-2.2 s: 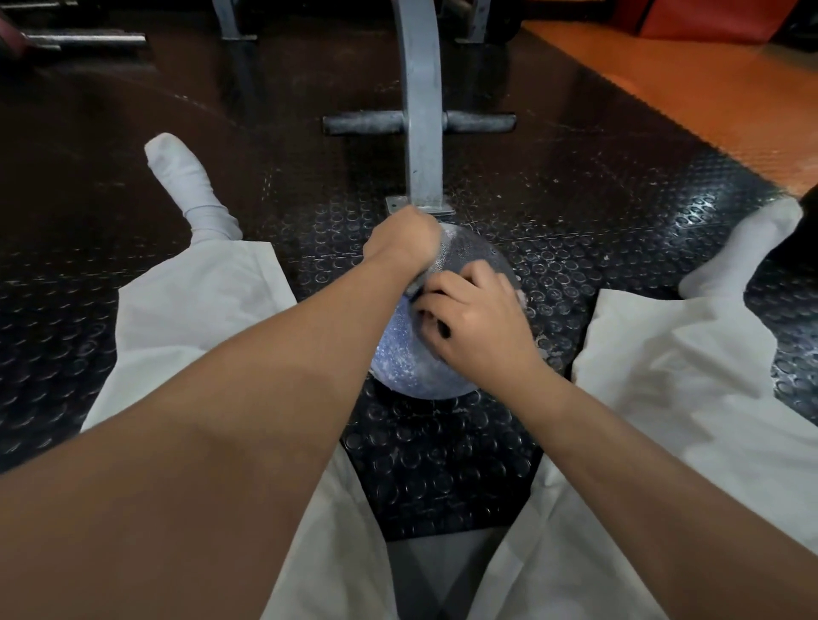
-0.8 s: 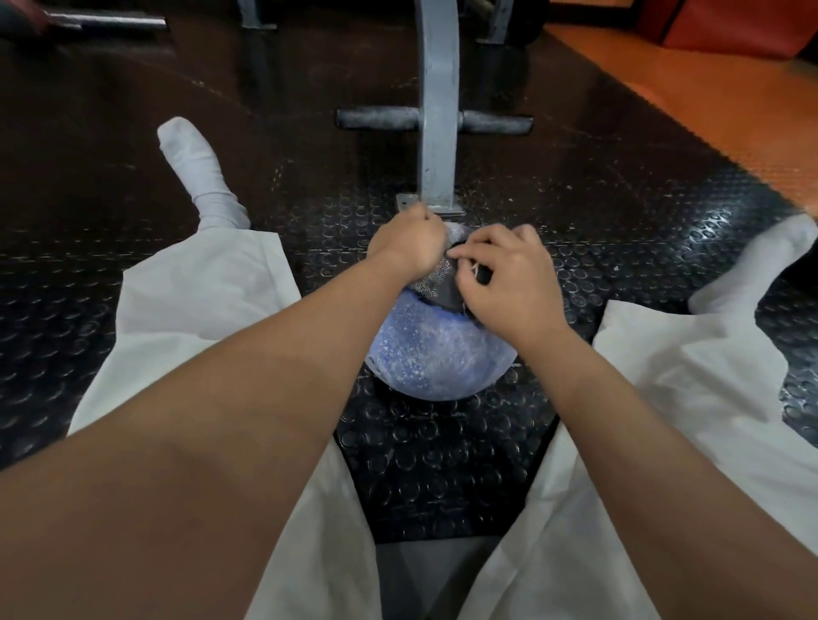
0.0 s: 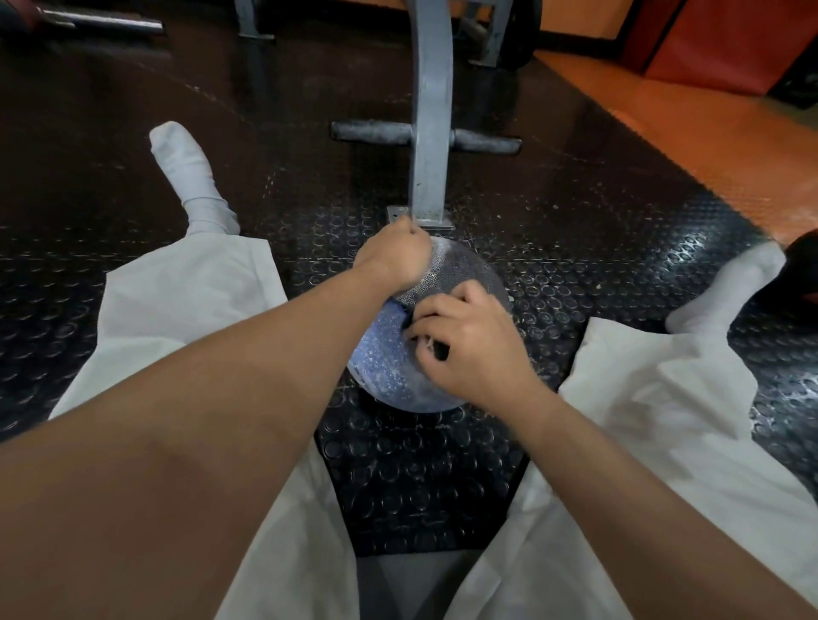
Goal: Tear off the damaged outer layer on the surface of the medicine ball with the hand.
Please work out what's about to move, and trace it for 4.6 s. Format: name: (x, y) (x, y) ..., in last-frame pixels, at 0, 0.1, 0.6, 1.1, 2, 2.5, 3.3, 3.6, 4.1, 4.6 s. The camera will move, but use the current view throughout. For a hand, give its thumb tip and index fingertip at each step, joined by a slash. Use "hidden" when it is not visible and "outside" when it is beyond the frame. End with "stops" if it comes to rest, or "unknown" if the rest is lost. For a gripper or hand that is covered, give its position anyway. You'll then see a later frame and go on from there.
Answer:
worn blue and gray medicine ball: (428, 325) (428, 326) (426, 328) (418, 335) (409, 363) (414, 373) (433, 367) (430, 372) (410, 373) (410, 379)
small metal tool with ring: (451, 314) (449, 318) (490, 316) (473, 299) (482, 288) (510, 337) (542, 370) (504, 326) (451, 285) (459, 308)
left hand: (410, 232)/(409, 242) (415, 231)/(414, 242) (427, 233)/(427, 245) (413, 241)/(421, 244) (401, 265)/(414, 254) (412, 276)/(427, 263) (457, 268)/(469, 262) (441, 270)/(453, 264) (412, 267)/(425, 261) (408, 273)/(428, 271)
right hand: (419, 334)/(407, 336) (434, 305)/(421, 309) (471, 303)/(451, 302) (464, 275)/(451, 270) (469, 277)/(448, 277) (503, 318)/(489, 310) (535, 355)/(523, 347) (496, 307)/(481, 301) (438, 277)/(427, 280) (447, 289)/(430, 290)

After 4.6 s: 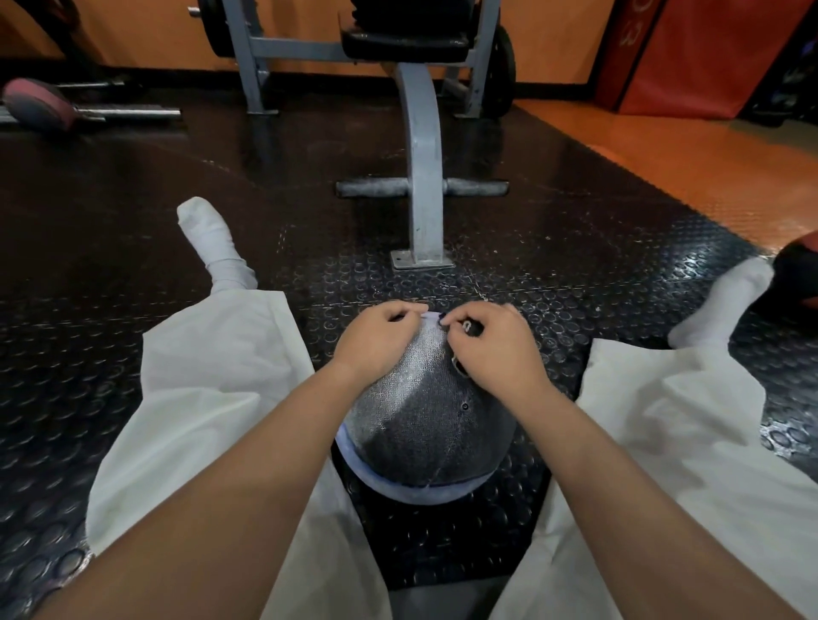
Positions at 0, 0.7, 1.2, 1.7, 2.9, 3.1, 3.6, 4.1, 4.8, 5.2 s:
worn blue and gray medicine ball: (426, 408) (428, 402) (431, 408) (430, 410) (427, 403) (426, 403) (429, 401) (430, 402) (439, 400) (444, 398)
small metal tool with ring: (464, 339) (454, 319) (442, 307) (434, 304) (459, 330) (457, 335) (462, 331) (455, 318) (475, 361) (480, 340)
left hand: (416, 311)/(433, 308) (415, 303)/(426, 301) (413, 305)/(433, 308) (402, 309)/(430, 316) (399, 305)/(400, 298) (396, 302)/(398, 299) (404, 298)/(402, 297) (417, 299)/(408, 297) (430, 295)/(437, 303) (434, 294)/(436, 308)
right hand: (452, 322)/(436, 324) (443, 307)/(427, 312) (433, 310)/(416, 317) (429, 308)/(412, 317) (445, 313)/(428, 317) (444, 320)/(428, 319) (454, 314)/(436, 314) (444, 310)/(428, 309) (462, 340)/(445, 339) (470, 324)/(456, 323)

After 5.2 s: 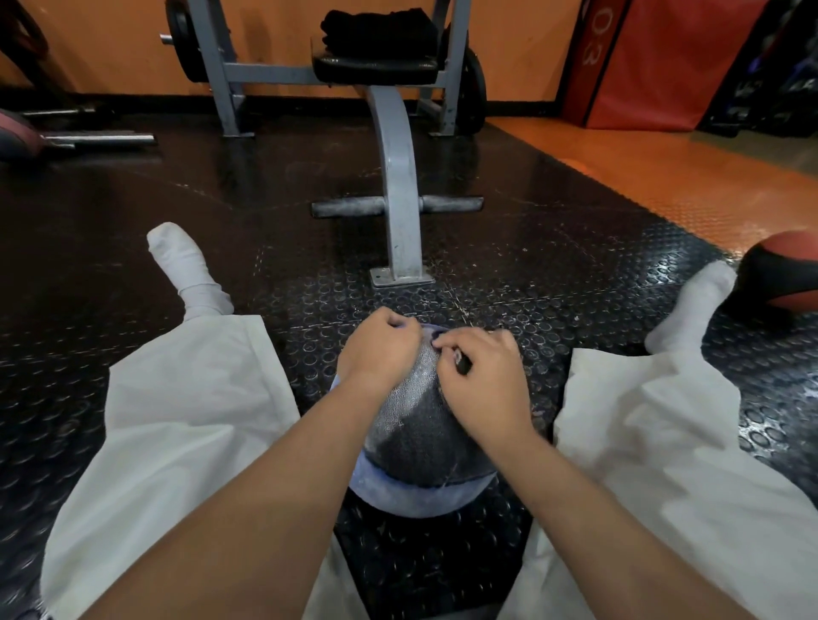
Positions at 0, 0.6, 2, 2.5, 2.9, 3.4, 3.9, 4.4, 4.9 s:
worn blue and gray medicine ball: (424, 421) (417, 420) (410, 424) (411, 417) (418, 415) (421, 413) (420, 400) stops
small metal tool with ring: (458, 359) (444, 379) (440, 367) (428, 404) (436, 317) (440, 332) (445, 374) (439, 384) (438, 360)
left hand: (410, 314)/(413, 328) (396, 318)/(397, 332) (388, 321)/(395, 336) (384, 317)/(390, 332) (384, 320)/(388, 333) (410, 320)/(421, 319) (414, 309)/(416, 326) (407, 308)/(406, 325) (403, 311)/(403, 327)
right hand: (446, 344)/(432, 343) (431, 364)/(415, 364) (428, 351)/(411, 353) (418, 387)/(403, 383) (429, 308)/(418, 311) (432, 321)/(426, 325) (436, 360)/(424, 356) (425, 370)/(411, 363) (421, 354)/(407, 356)

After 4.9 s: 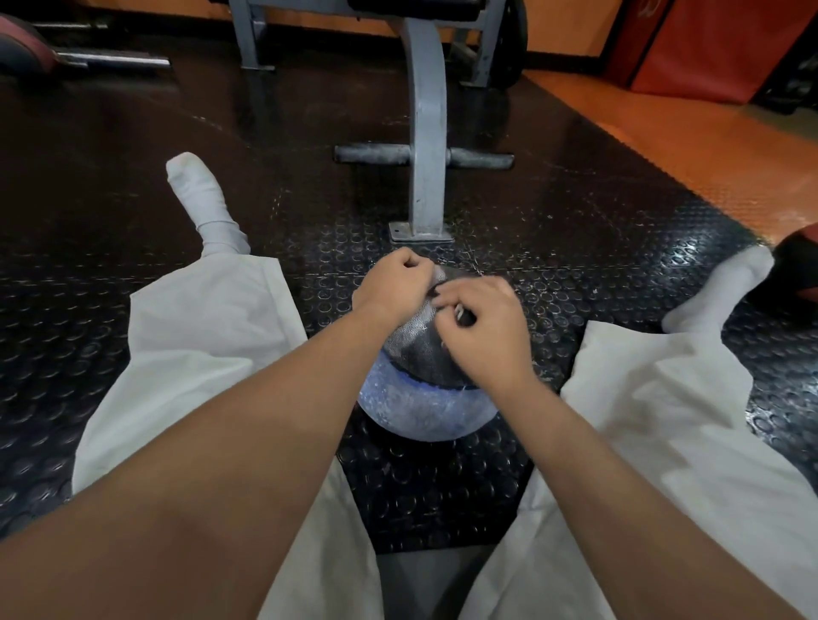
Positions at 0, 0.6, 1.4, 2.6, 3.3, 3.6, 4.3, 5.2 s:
small metal tool with ring: (460, 313) (472, 292) (455, 360) (474, 334) (480, 312) (462, 335) (472, 313) hidden
left hand: (426, 263)/(425, 279) (428, 262)/(432, 274) (428, 271)/(427, 284) (443, 265)/(430, 281) (458, 261)/(472, 264) (450, 267)/(465, 268) (455, 264)/(470, 266) (441, 261)/(458, 268)
right hand: (444, 306)/(430, 307) (456, 285)/(443, 290) (439, 345)/(423, 347) (457, 320)/(439, 324) (461, 304)/(444, 311) (443, 324)/(434, 337) (455, 301)/(439, 312) (431, 340)/(420, 349)

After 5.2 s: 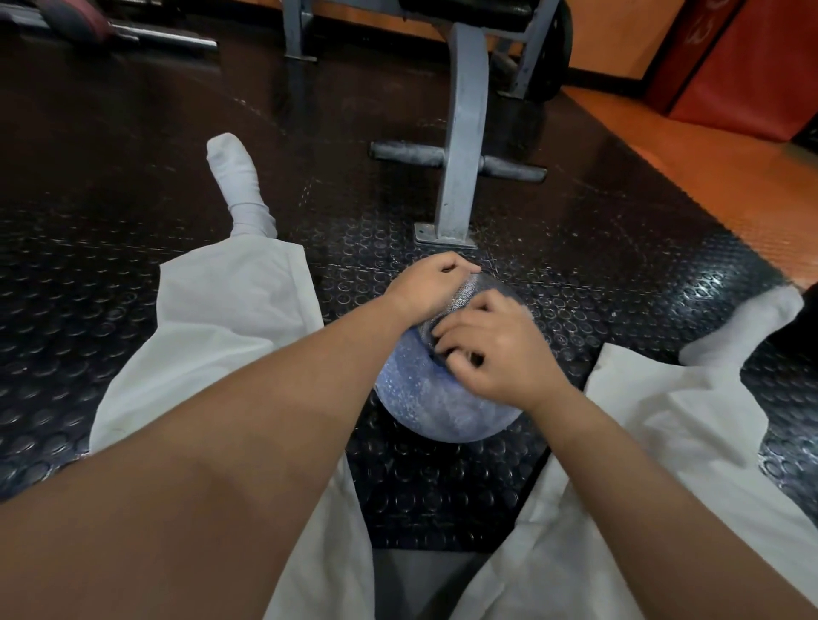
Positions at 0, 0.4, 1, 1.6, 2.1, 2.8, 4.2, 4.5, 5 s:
worn blue and gray medicine ball: (456, 358) (452, 355) (454, 353) (454, 353) (454, 355) (454, 352) (462, 377) stops
small metal tool with ring: hidden hidden hidden (489, 350) (493, 303) (484, 315) (509, 333) (515, 321) (505, 326)
left hand: (468, 265)/(485, 275) (465, 262)/(479, 271) (462, 262)/(480, 271) (451, 259)/(468, 268) (446, 264)/(466, 269) (449, 258)/(466, 266) (477, 285)/(489, 287) (480, 285)/(494, 287) (472, 286)/(486, 284)
right hand: (452, 341)/(439, 349) (447, 354)/(429, 347) (460, 344)/(441, 345) (471, 334)/(450, 330) (477, 290)/(462, 296) (472, 300)/(455, 302) (492, 312)/(474, 325) (500, 305)/(478, 308) (491, 306)/(473, 309)

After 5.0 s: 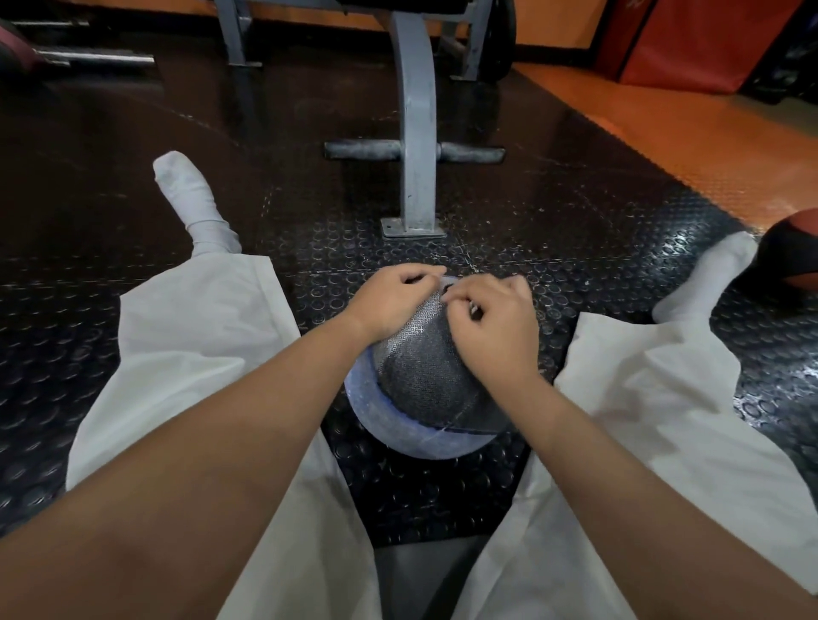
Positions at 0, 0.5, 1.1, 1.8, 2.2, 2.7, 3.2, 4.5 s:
small metal tool with ring: (474, 311) (487, 289) (469, 313) (488, 309) (470, 305) (483, 295) (470, 296) (484, 283)
left hand: (438, 276)/(452, 271) (433, 265)/(451, 268) (432, 265)/(447, 270) (433, 269)/(452, 276) (430, 267)/(444, 283) (431, 269)/(446, 279) (436, 278)/(449, 292) (426, 264)/(444, 274)
right hand: (458, 293)/(441, 299) (469, 278)/(451, 282) (462, 291)/(443, 299) (471, 288)/(454, 308) (456, 285)/(441, 301) (472, 279)/(453, 291) (458, 274)/(445, 290) (470, 271)/(453, 277)

